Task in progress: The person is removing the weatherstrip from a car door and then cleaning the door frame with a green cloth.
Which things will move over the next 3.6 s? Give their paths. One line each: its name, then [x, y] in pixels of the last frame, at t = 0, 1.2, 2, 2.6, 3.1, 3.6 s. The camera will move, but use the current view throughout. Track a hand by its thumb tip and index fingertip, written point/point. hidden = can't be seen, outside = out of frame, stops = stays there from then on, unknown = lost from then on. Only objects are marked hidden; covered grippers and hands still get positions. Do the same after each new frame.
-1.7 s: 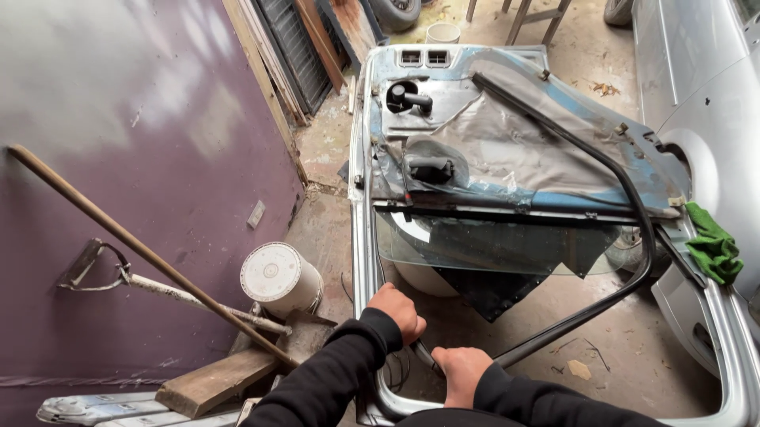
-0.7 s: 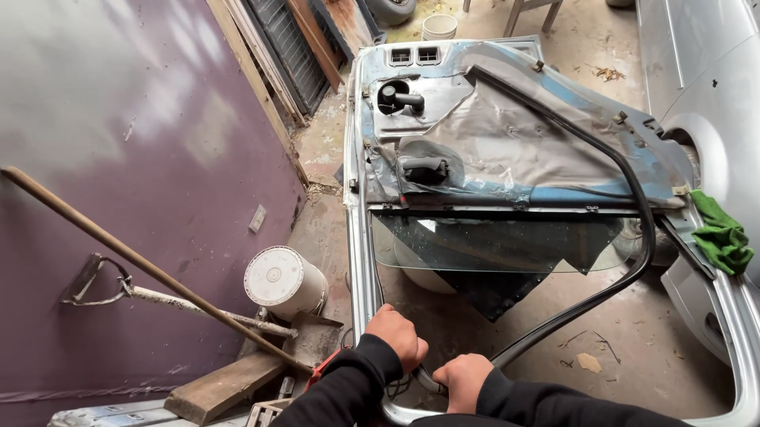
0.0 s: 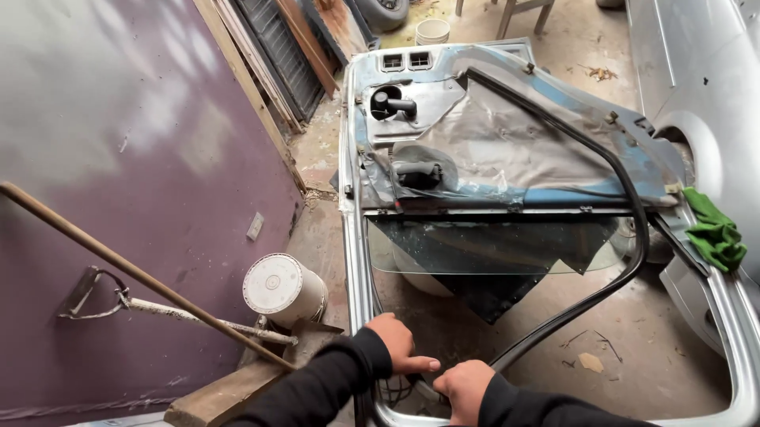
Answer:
black rubber weatherstrip: [641, 254] [657, 247] [657, 237] [649, 250] [662, 258] [647, 243]
left hand: [433, 364]/[387, 360] [415, 321]/[396, 327] [426, 353]/[405, 366] [451, 352]/[413, 373] [425, 342]/[385, 342] [424, 356]/[408, 383]
right hand: [448, 421]/[456, 398] [471, 406]/[507, 393] [504, 398]/[535, 387] [517, 404]/[551, 393] [524, 396]/[555, 388] [553, 357]/[575, 377]

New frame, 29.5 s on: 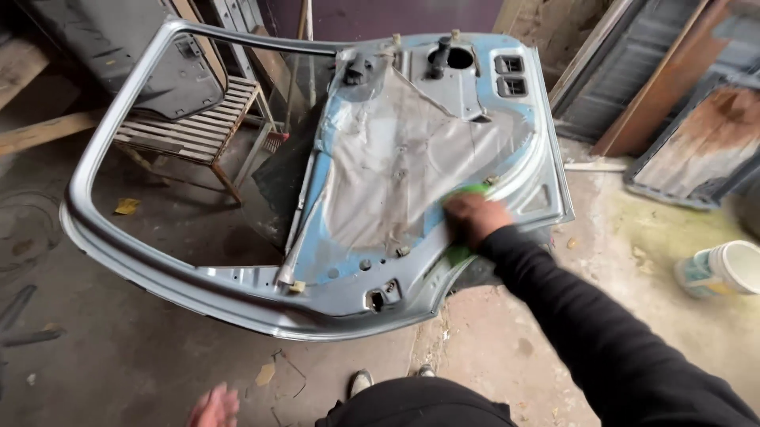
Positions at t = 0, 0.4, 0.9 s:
green cloth: [464, 219] [455, 222] [438, 236]
left hand: [217, 380]/[226, 369] [242, 310]/[247, 312] [250, 304]/[251, 317]
right hand: [464, 223]/[447, 202] [457, 230]/[434, 205] [405, 249]/[400, 241]

